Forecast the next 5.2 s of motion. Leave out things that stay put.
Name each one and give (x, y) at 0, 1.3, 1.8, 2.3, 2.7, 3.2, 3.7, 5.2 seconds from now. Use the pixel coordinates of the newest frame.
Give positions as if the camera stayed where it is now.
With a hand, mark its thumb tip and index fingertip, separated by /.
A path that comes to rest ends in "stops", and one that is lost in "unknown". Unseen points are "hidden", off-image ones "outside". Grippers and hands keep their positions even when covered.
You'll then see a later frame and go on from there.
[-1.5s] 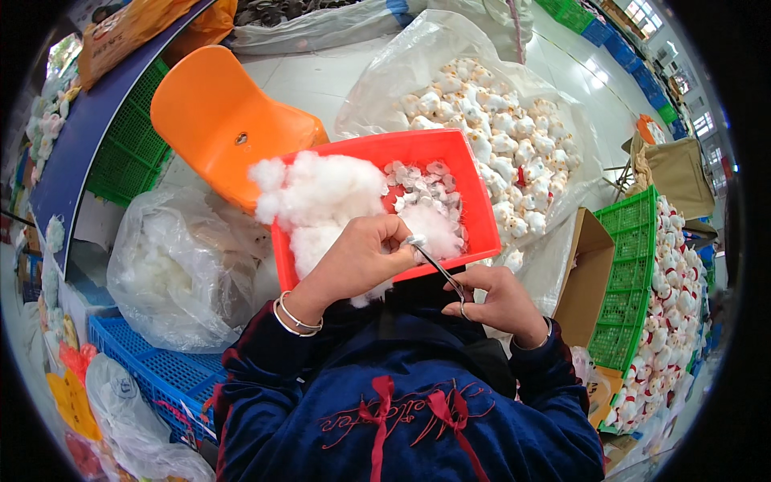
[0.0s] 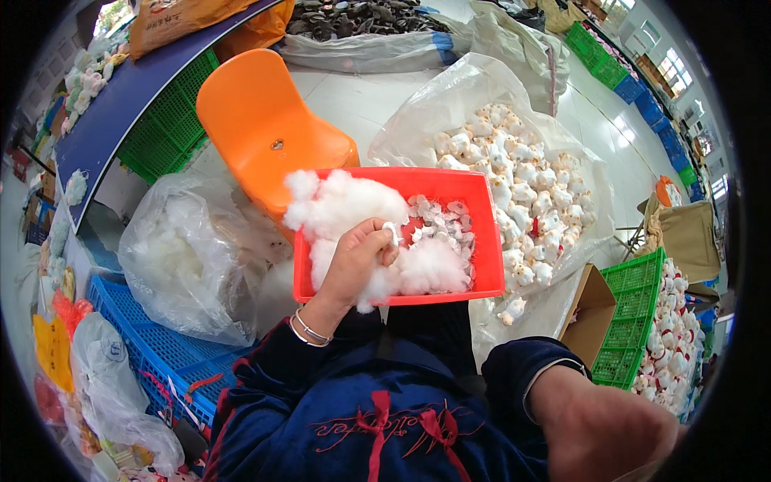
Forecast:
metal forceps: hidden (422, 283) (444, 269) (445, 276) (445, 279) (450, 286) (435, 274) (431, 273)
small white fabric toy part: (390, 233) (381, 224) (396, 235) (405, 242) (408, 249) (396, 258) (385, 242) (388, 255)
tuft of white stuffing: hidden (387, 265) (414, 252) (418, 264) (422, 269) (417, 279) (403, 254) (401, 265)
left hand: (386, 233)/(395, 238) (374, 225)/(387, 225) (394, 243)/(399, 232) (397, 241)/(402, 242) (408, 251)/(411, 252) (402, 259)/(404, 260) (381, 241)/(390, 241) (388, 255)/(394, 253)

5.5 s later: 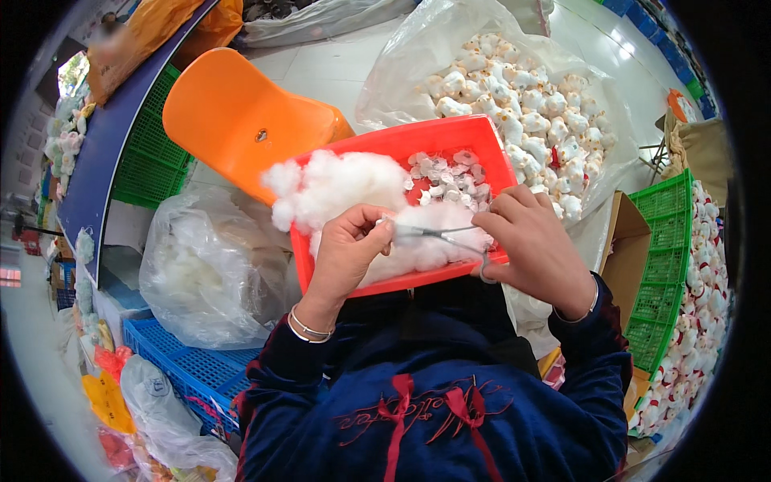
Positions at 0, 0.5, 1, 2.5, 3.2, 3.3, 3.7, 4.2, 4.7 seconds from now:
metal forceps: (446, 236) (459, 214) (455, 183) (450, 228) (465, 255) (450, 258) (433, 254) (432, 252) (454, 224)
small white fabric toy part: (385, 222) (371, 214) (359, 212) (380, 225) (360, 202) (370, 198) (374, 190) (389, 201) (403, 214)
tuft of white stuffing: (407, 227) (395, 224) (371, 221) (397, 234) hidden hidden hidden hidden hidden
wispy clump of white stuffing: hidden hidden hidden (427, 250) (411, 248) (390, 253) (383, 244) (390, 241) hidden
left hand: (388, 225)/(392, 220) (374, 218)/(381, 216) (352, 213)/(359, 207) (380, 228)/(385, 223) (347, 200)/(352, 185) (357, 197)/(365, 180) (363, 193)/(371, 178) (374, 199)/(381, 187) (393, 216)/(399, 208)
right hand: (485, 260)/(481, 231) (475, 257)/(471, 212) (471, 218)/(468, 195) (498, 245)/(488, 215) (503, 274)/(488, 251) (487, 280)/(476, 256) (477, 286)/(465, 235) (468, 279)/(458, 246) (489, 255)/(482, 229)

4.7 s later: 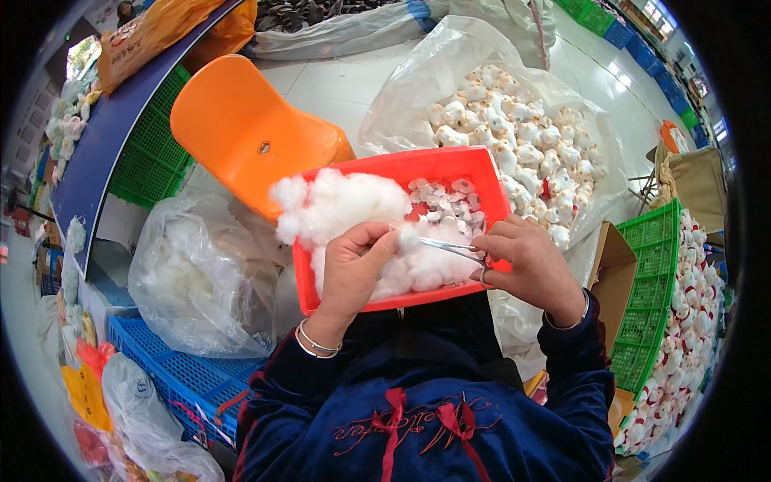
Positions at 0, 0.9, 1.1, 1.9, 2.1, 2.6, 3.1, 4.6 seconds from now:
metal forceps: (451, 247) (446, 251) (443, 257) (440, 255) (442, 253) (446, 263) (440, 251) (446, 244)
small white fabric toy part: (404, 235) (406, 245) (404, 246) (398, 244) (398, 242) (408, 258) (400, 244) (391, 241)
left hand: (394, 237)/(400, 229) (398, 243)/(403, 241) (399, 245)/(404, 244) (390, 244)/(398, 235) (384, 238)/(396, 236) (401, 253)/(404, 255) (388, 235)/(392, 241) (381, 240)/(384, 239)
right hand: (482, 277)/(477, 252) (483, 278)/(481, 254) (479, 282)/(474, 257) (476, 285)/(470, 261) (478, 281)/(473, 258) (487, 287)/(479, 262) (485, 279)/(476, 236) (487, 276)/(480, 236)

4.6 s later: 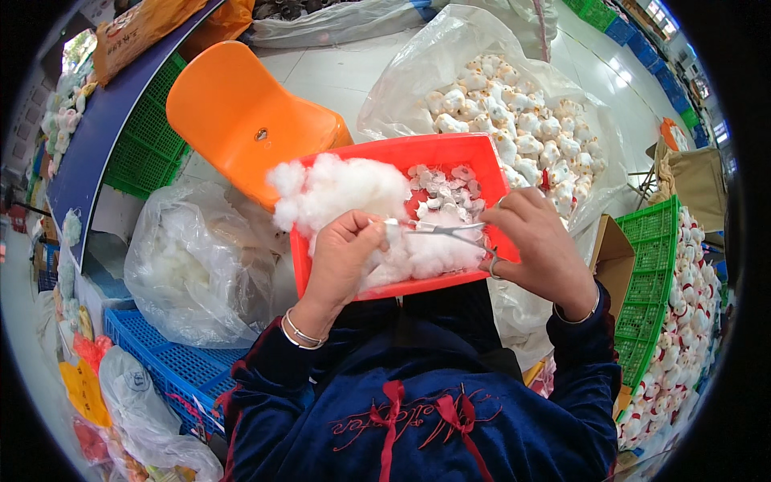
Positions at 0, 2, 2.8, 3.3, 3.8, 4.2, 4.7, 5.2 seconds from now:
metal forceps: (448, 231) (430, 231) (425, 236) (424, 234) (441, 236) (440, 236) (434, 241) (432, 244)
small white fabric toy part: (392, 228) (385, 209) (385, 208) (382, 206) (401, 218) (395, 231) (395, 222) (393, 219)
left hand: (381, 226)/(385, 225) (386, 214)/(386, 207) (387, 220)/(390, 213) (388, 218)/(390, 208) (385, 235)/(388, 215) (386, 225)/(393, 222) (382, 218)/(388, 216) (380, 217)/(385, 215)
right hand: (490, 265)/(482, 224) (440, 277)/(451, 239) (445, 280)/(448, 249) (447, 277)/(448, 239) (468, 271)/(465, 245) (474, 272)/(471, 242) (468, 274)/(468, 240) (469, 281)/(467, 249)

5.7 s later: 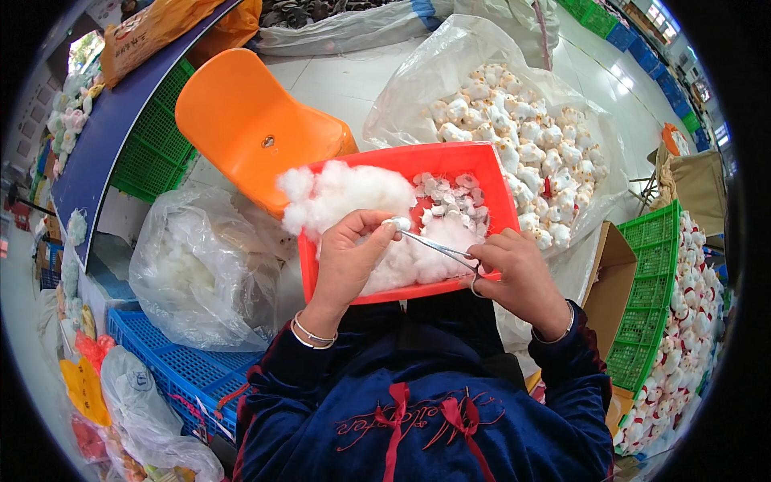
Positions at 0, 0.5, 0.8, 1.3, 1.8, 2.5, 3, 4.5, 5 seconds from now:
metal forceps: (438, 248) (442, 248) (442, 246) (442, 251) (438, 263) (432, 266) (501, 199) (453, 234) (451, 237)
small grey-white fabric toy part: hidden hidden hidden hidden hidden hidden (467, 182) (408, 219) (412, 224)
left hand: (390, 226)/(394, 217) (398, 235)/(404, 224) (402, 232)/(410, 224) (404, 235)/(408, 227) (404, 232)/(411, 225) (402, 232)/(409, 227) (394, 205)/(394, 197) (409, 221)/(413, 220) (402, 225)/(410, 236)
right hand: (472, 284)/(471, 260) (472, 285)/(472, 261) (472, 282)/(469, 258) (461, 292)/(468, 270) (439, 311)/(445, 286) (429, 315)/(432, 292) (522, 242)/(525, 214) (487, 270)/(481, 244) (486, 270)/(485, 246)

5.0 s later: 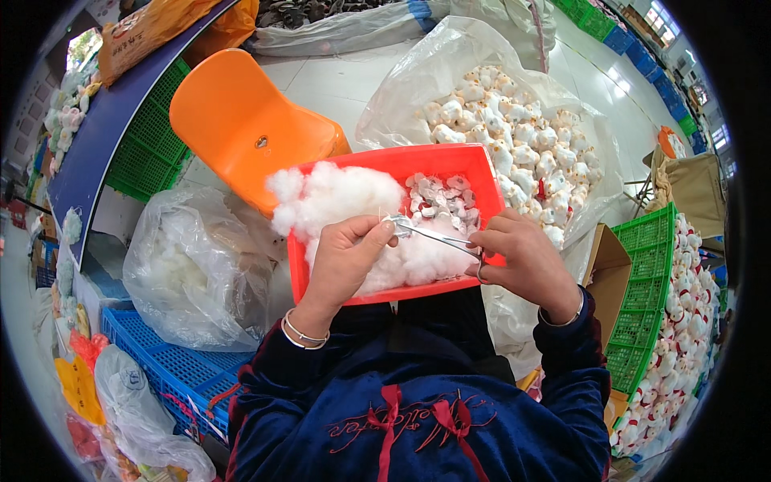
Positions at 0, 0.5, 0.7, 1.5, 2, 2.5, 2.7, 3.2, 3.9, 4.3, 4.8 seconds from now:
metal forceps: (441, 239) (441, 242) (438, 244) (444, 249) (444, 252) (441, 258) (441, 257) (438, 260) (449, 290) (471, 271) (456, 279)
small grey-white fabric toy part: (401, 225) (400, 230) (403, 236) (403, 230) (410, 239) (407, 244) (406, 241) (406, 237) (403, 273) (431, 252) (414, 265)
left hand: (391, 227)/(399, 238) (392, 232)/(397, 243) (398, 237)/(400, 249) (391, 229)/(398, 242) (399, 235)/(402, 234) (395, 236)/(397, 234) (393, 230)/(391, 230) (396, 236)/(392, 231) (422, 284)/(424, 285) (374, 251)/(379, 235) (405, 266)/(413, 261)
right hand: (476, 272)/(475, 248) (476, 277)/(475, 249) (468, 275)/(468, 234) (474, 282)/(474, 260) (470, 294)/(473, 264) (463, 307)/(468, 272) (462, 310)/(466, 273) (451, 317)/(457, 277) (468, 326)/(467, 302) (496, 316)/(501, 294) (490, 319)/(494, 297)

